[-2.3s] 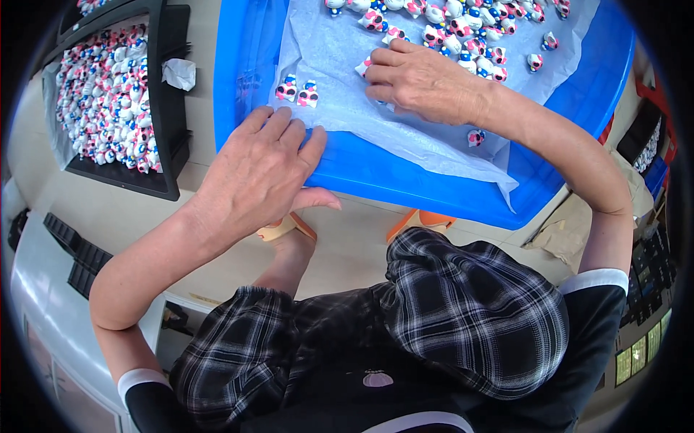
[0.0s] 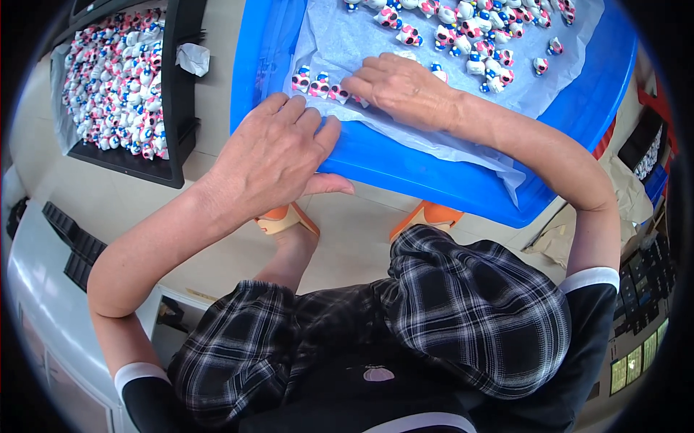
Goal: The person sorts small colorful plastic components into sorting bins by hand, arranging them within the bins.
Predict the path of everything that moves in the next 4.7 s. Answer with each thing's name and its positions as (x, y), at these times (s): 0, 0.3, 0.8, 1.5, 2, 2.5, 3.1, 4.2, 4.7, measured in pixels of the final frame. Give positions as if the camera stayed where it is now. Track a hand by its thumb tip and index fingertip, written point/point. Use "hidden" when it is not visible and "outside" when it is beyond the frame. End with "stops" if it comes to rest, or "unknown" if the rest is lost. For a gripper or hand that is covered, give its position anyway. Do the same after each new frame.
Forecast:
white, pink and blue cat figurine: hidden hidden (404, 104) (379, 102) (379, 102) (379, 102) (379, 102) (396, 104) hidden
white, pink and blue cat figurine: hidden hidden hidden hidden (414, 80) (397, 111) (426, 91) (410, 112) (391, 111)
left hand: (335, 192)/(317, 128) (334, 190)/(316, 127) (333, 189)/(316, 123) (334, 191)/(315, 125) (335, 189)/(316, 122) (332, 187)/(314, 124) (371, 153)/(371, 82) (389, 99)/(395, 87) (381, 114)/(386, 98)
right hand: (370, 98)/(361, 86) (378, 92)/(361, 83) (416, 101)/(420, 96) (395, 85)/(393, 74) (405, 54)/(392, 44) (407, 110)/(394, 97) (442, 95)/(432, 82) (446, 83)/(436, 71) (439, 116)/(425, 96)

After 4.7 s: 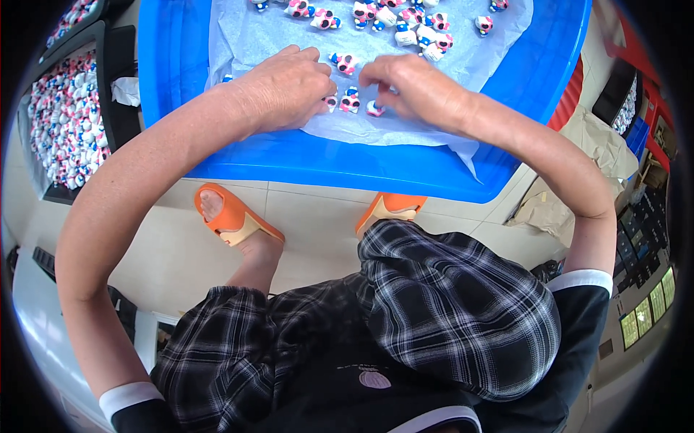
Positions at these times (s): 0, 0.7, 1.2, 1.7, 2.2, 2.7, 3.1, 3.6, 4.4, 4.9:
white, pink and blue cat figurine: (330, 102) hidden hidden hidden hidden hidden hidden hidden (342, 94) (342, 94)
white, pink and blue cat figurine: (350, 101) (375, 100) hidden hidden hidden hidden hidden hidden hidden hidden
white, pink and blue cat figurine: (421, 109) (412, 104) (389, 109) (390, 112) (391, 111) hidden hidden hidden hidden hidden
white, pink and blue cat figurine: (345, 63) (345, 63) (345, 63) (404, 84) (419, 96) (392, 106) (389, 109) (396, 110) (405, 113) (405, 113)
white, pink and blue cat figurine: hidden hidden hidden hidden hidden (411, 102) (404, 110) (410, 115) (422, 117) (422, 117)
left hand: (319, 107)/(324, 90) (373, 93)/(379, 79) (365, 106)/(371, 93) (364, 106)/(376, 93) (365, 110)/(377, 105) (386, 114)/(386, 95) (380, 114)/(388, 98) (395, 112)/(401, 107) (400, 117)/(396, 102) (405, 103)/(411, 85)
right hand: (382, 98)/(364, 80) (410, 115)/(422, 104) (390, 120)/(405, 114) (404, 94)/(405, 76) (424, 97)/(418, 86) (422, 104)/(416, 95) (414, 110)/(411, 106) (437, 116)/(434, 114) (441, 59)/(441, 49) (435, 68)/(437, 60)

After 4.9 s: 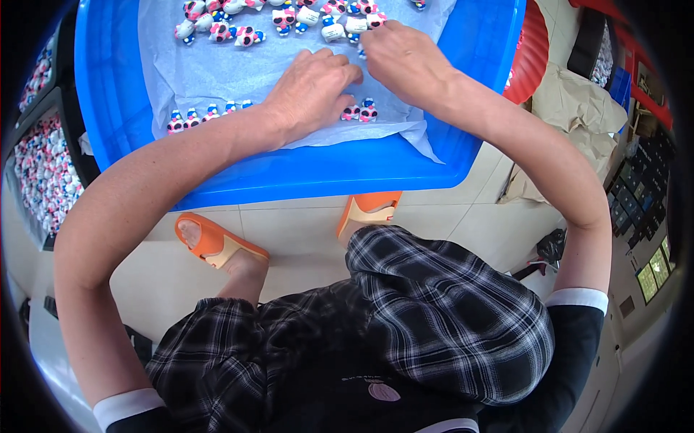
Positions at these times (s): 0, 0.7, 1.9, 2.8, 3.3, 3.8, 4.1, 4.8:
white, pink and blue cat figurine: (365, 50) (388, 106) (390, 107) (381, 112) stops
left hand: (349, 100)/(352, 80) (358, 101)/(360, 95) (362, 124)/(397, 125) (396, 167)/(394, 141) (369, 272)/(387, 198) (302, 135)/(291, 111) (290, 212)/(288, 141) (297, 189)/(278, 140)
right hand: (373, 56)/(374, 48) (383, 92)/(384, 92) (403, 96)/(399, 90) (403, 89)/(395, 87) (408, 97)/(386, 90) (383, 146)/(337, 130) (381, 110)/(346, 91) (310, 107)/(303, 103)

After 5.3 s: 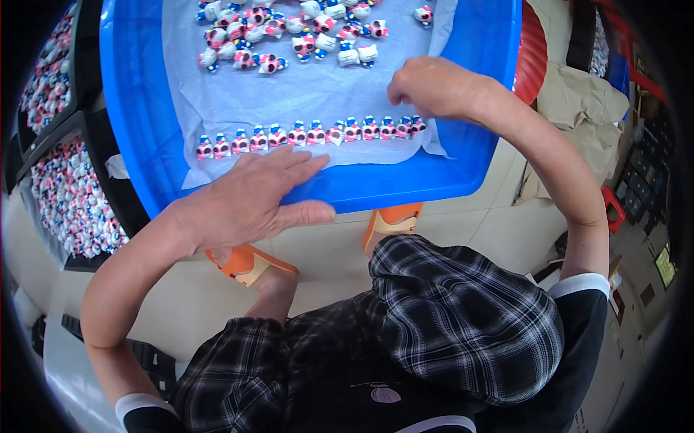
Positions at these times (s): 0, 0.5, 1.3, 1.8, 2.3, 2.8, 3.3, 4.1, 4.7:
white, pink and blue cat figurine: (208, 58) (208, 58) (208, 58) (208, 58) (208, 58) (213, 60) (219, 62) (208, 121) (197, 134)
left hand: (325, 217)/(322, 156) (326, 254)/(319, 168) (333, 254)/(325, 170) unknown
right hand: (418, 95)/(399, 95) (426, 127)/(385, 124) (382, 127)/(334, 127) (333, 136)/(285, 133) (327, 136)/(280, 131) (267, 65)/(279, 47) (231, 47)/(221, 41) (232, 118)/(210, 107) (257, 83)/(247, 77)

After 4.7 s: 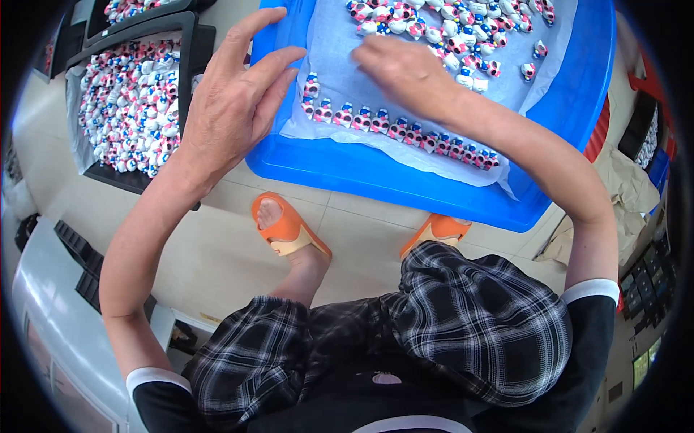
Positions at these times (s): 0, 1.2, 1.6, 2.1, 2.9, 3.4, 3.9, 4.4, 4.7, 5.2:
white, pink and blue cat figurine: hidden (362, 30) (361, 27) (369, 84) (365, 99) stops
white, pink and blue cat figurine: hidden hidden hidden hidden (411, 84) (383, 99) stops
white, pink and blue cat figurine: hidden hidden hidden hidden hidden (449, 62) (434, 76) (420, 90) (401, 107) (397, 110)
right hand: (373, 69)/(366, 61) (363, 90)/(353, 81) (382, 38)/(367, 26) (380, 83)/(365, 72) (424, 81)/(412, 74) (405, 99)/(391, 89) (449, 74)/(446, 63) (433, 93)/(425, 82) (415, 104)/(406, 99) (411, 108)/(405, 100)

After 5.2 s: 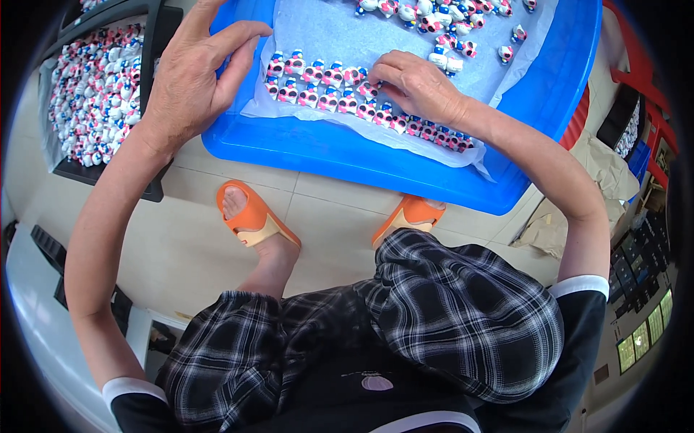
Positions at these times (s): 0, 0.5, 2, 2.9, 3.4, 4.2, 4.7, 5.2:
white, pink and blue cat figurine: (437, 58) (434, 58) (389, 86) stops
white, pink and blue cat figurine: (453, 66) hidden (428, 82) (398, 96) stops
white, pink and blue cat figurine: (466, 49) (466, 49) (466, 49) (465, 49) (427, 89) (415, 97) stops
white, pink and blue cat figurine: hidden hidden hidden hidden (457, 37) (456, 69) (429, 106) (429, 106)
white, pink and blue cat figurine: hidden hidden (445, 40) (445, 40) (445, 40) (445, 40) (443, 47) (447, 114)
right hand: (384, 88)/(378, 79) (436, 64)/(432, 52) (438, 86)/(435, 77) (459, 55)/(473, 37) (415, 89)/(439, 102) (441, 79)/(455, 59) (438, 47)/(449, 29) (445, 103)/(462, 105)

